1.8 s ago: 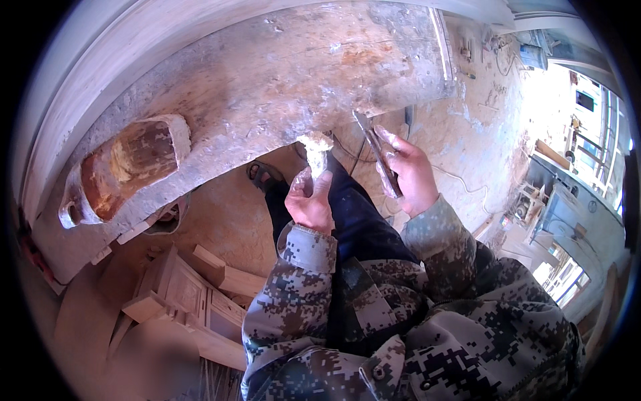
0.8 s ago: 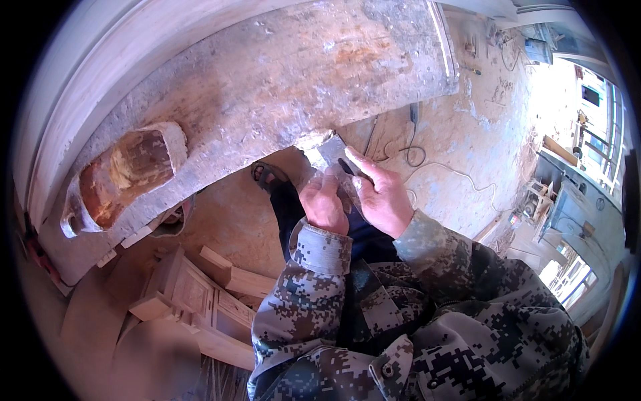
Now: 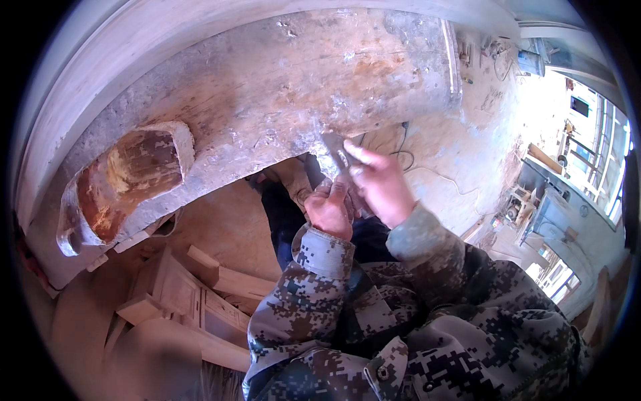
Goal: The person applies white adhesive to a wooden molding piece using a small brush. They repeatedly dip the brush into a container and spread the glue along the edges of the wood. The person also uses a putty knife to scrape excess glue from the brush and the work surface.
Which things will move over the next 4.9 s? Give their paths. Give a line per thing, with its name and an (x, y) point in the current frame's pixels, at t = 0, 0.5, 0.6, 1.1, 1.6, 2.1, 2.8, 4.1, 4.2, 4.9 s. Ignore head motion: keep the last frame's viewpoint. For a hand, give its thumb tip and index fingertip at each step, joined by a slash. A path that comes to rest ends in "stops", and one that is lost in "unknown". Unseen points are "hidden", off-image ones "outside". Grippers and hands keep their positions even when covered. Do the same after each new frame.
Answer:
metal putty knife: (343, 166) (338, 172) (337, 171) (349, 172) (342, 172) (336, 174) (354, 184) (366, 177) (366, 177) (358, 188)
left hand: (340, 176)/(350, 181) (337, 180)/(346, 177) (337, 179)/(348, 181) (339, 176)/(348, 188) (338, 179)/(349, 187) (338, 181)/(345, 178) (326, 175)/(342, 166) (335, 175)/(343, 187) (335, 174)/(344, 186) (317, 173)/(338, 173)
right hand: (355, 171)/(346, 146) (359, 181)/(344, 155) (357, 179)/(343, 151) (361, 171)/(349, 148) (358, 183)/(345, 161) (348, 176)/(338, 150) (366, 187)/(356, 163) (375, 179)/(368, 154) (375, 180)/(369, 153) (371, 190)/(361, 163)

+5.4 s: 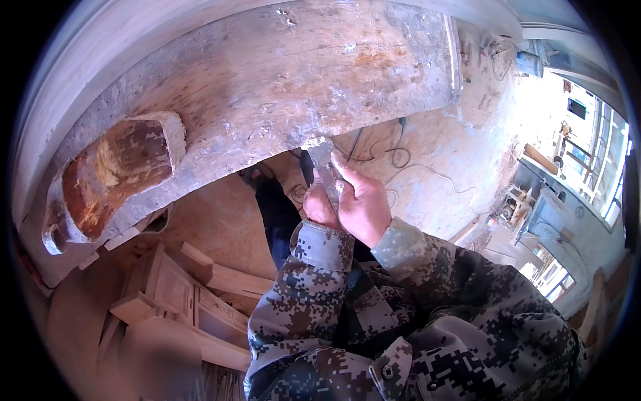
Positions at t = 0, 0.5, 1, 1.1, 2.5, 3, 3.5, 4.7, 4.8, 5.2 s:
glue-crusted paintbrush: (314, 146) (311, 145) (312, 177) (305, 182) (205, 253) (205, 267) (190, 275) hidden hidden hidden
metal putty knife: (327, 174) (322, 171) (366, 90) (415, 93) (329, 87) (276, 64) (344, 77) (323, 40) (301, 18) (320, 75)
cut-open plastic glue jug: (115, 175) (115, 175) (115, 175) (115, 175) (115, 175) (115, 175) (115, 175) (58, 172) (54, 175) (49, 186)
left hand: (338, 177)/(335, 168) (321, 174)/(329, 164) (307, 175)/(315, 189) (307, 179)/(314, 188) (216, 250)/(220, 238) (221, 262)/(221, 252) (207, 269)/(205, 258) unknown
right hand: (346, 185)/(334, 156) (337, 186)/(330, 154) (371, 98)/(388, 64) (416, 104)/(426, 83) (340, 108)/(338, 84) (290, 70)/(281, 50) (354, 69)/(334, 61) (343, 40)/(316, 29) (323, 13)/(300, 6) (316, 63)/(309, 71)

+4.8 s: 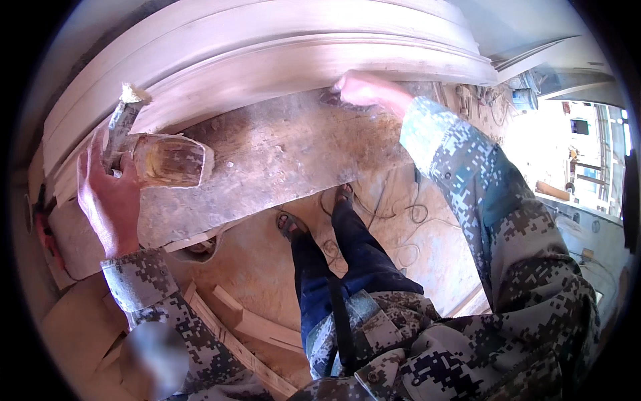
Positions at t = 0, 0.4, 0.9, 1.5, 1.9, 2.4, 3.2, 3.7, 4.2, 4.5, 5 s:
glue-crusted paintbrush: (121, 123) (97, 158) (189, 282) (211, 291) (213, 295) (209, 281) (174, 216) stops
metal putty knife: (339, 99) (352, 136) (335, 146) (270, 154) (288, 163) (243, 164) (255, 162) (242, 193) (261, 190) (285, 193) (315, 176)
left hand: (120, 154)/(100, 133) (110, 177)/(95, 170) (203, 285)/(197, 280) (230, 292)/(221, 287) (233, 291)/(225, 285) (223, 282)/(222, 275) (219, 220)/(210, 215) (249, 236)/(240, 231) (237, 230)/(232, 226) (244, 234)/(239, 229) (246, 235)/(240, 230)
right hand: (351, 96)/(337, 91) (350, 129)/(345, 134) (333, 139)/(327, 142) (275, 144)/(270, 152) (288, 153)/(286, 157) (244, 153)/(251, 159) (268, 154)/(254, 153) (258, 188)/(253, 191) (266, 183)/(247, 189) (293, 181)/(282, 184) (316, 164)/(314, 165)

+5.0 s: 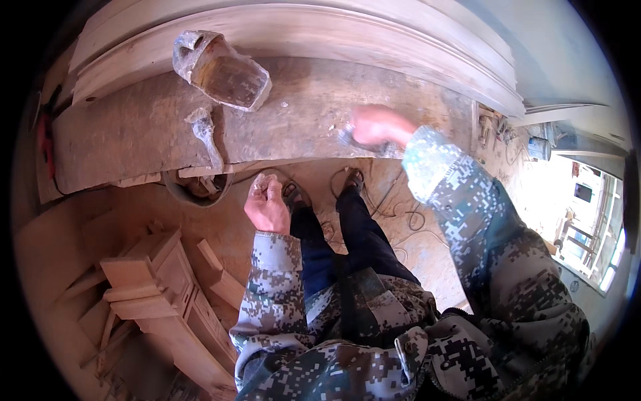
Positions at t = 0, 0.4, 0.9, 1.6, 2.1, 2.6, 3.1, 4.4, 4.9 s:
metal putty knife: (360, 142) (351, 137) (370, 148) (368, 187) (352, 222) (343, 196) (418, 180) (403, 120) (417, 106)
left hand: (275, 179)/(268, 174) (292, 181)/(284, 174) (311, 180)/(302, 170) (336, 191)/(319, 166) (302, 188)/(310, 183) (264, 204)/(259, 199) (295, 131)/(286, 117) (301, 120)/(289, 102) (301, 121)/(289, 104)
right hand: (365, 131)/(360, 132) (367, 129)/(358, 131) (378, 145)/(355, 138) (374, 181)/(361, 192) (372, 226)/(344, 225) (348, 193)/(334, 191) (418, 177)/(409, 176) (424, 135)/(409, 117) (433, 115)/(419, 103)

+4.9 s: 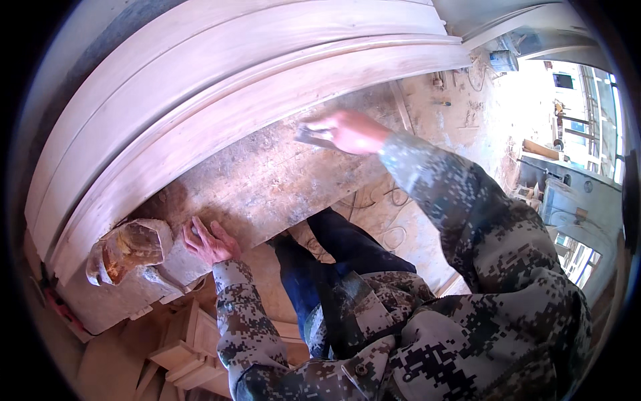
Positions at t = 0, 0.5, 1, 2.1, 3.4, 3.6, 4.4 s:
metal putty knife: (317, 138) (318, 138) (323, 125) (381, 137) (437, 156) (435, 167) (429, 134)
left hand: (213, 223)/(195, 217) (213, 223)/(196, 216) (212, 225)/(194, 217) (210, 226)/(193, 218) (208, 225)/(192, 218) (208, 223)/(192, 216) (200, 226)/(188, 221)
right hand: (339, 140)/(319, 131) (345, 138)/(325, 129) (352, 123)/(328, 119) (384, 143)/(378, 133) (438, 153)/(429, 148) (439, 167)/(432, 163) (430, 129)/(425, 131)

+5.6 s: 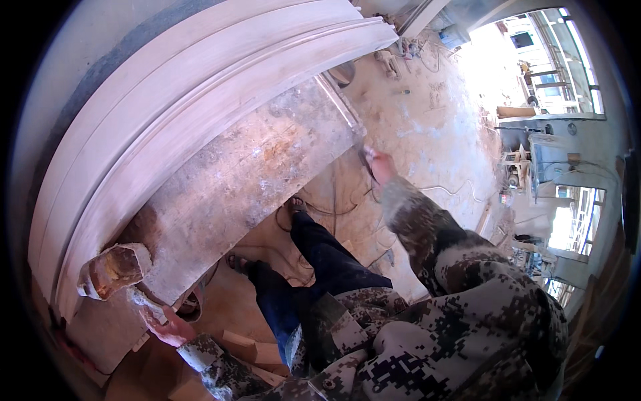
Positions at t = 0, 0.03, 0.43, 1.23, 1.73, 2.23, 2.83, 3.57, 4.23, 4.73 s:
metal putty knife: (368, 160) (370, 167) (374, 132) (247, 209) (253, 250) (287, 239) (202, 312) (154, 317) (205, 300) (241, 269)
cut-open plastic glue jug: (114, 271) (114, 271) (114, 271) (115, 279) (119, 365) (216, 371) (211, 353) (220, 353) (211, 351) (213, 361)
left hand: (161, 308)/(142, 307) (161, 307)/(143, 305) (163, 308)/(143, 309) (93, 282)/(83, 278) (125, 398)/(122, 399) (211, 390)/(211, 394) (216, 374)/(216, 381) (225, 373)/(223, 378) (218, 372)/(217, 377) (215, 383)/(212, 387)
right hand: (367, 150)/(361, 147) (370, 156)/(364, 150) (374, 124)/(368, 116) (249, 207)/(238, 195) (262, 243)/(244, 242) (291, 237)/(279, 232) (204, 309)/(194, 307) (153, 315)/(149, 311) (207, 299)/(202, 297) (245, 269)/(240, 269)

